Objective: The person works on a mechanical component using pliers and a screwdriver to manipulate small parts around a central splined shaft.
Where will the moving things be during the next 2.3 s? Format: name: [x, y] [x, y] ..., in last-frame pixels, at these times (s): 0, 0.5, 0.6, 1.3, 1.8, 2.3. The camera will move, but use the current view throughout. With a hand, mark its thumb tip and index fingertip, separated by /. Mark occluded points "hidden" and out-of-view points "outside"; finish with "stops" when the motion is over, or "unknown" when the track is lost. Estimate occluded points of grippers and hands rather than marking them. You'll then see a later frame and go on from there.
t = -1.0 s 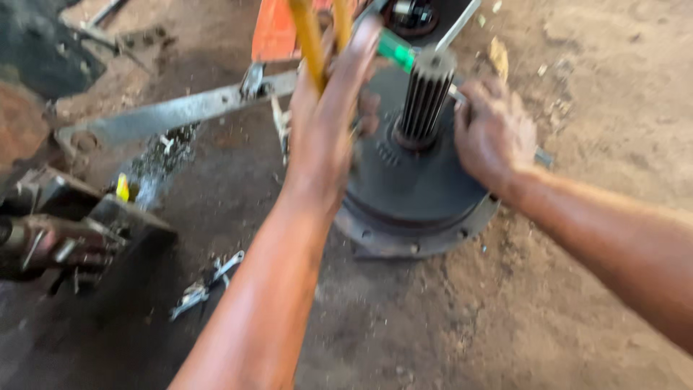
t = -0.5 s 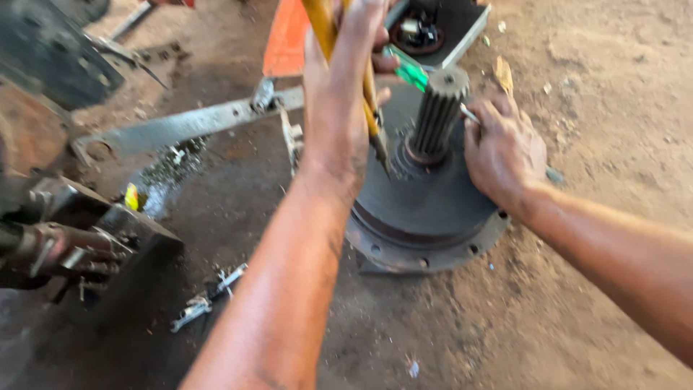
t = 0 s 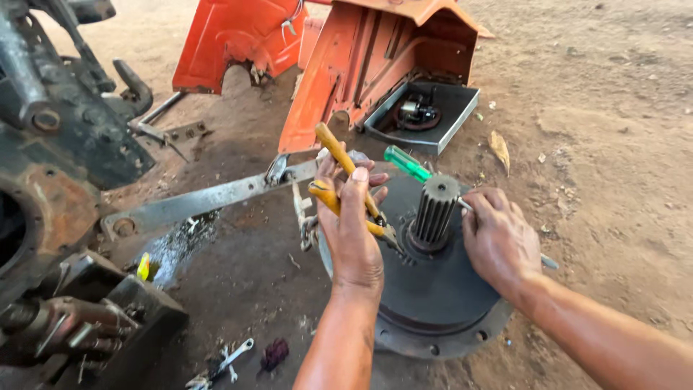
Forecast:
yellow-handled pliers: [355, 195] [381, 175] [375, 167] [380, 164] [382, 156] [389, 149]
left hand: [355, 174]/[345, 152] [383, 145]/[374, 117] [380, 143]/[371, 115] [393, 147]/[374, 119] [400, 141]/[388, 120] [408, 134]/[387, 115]

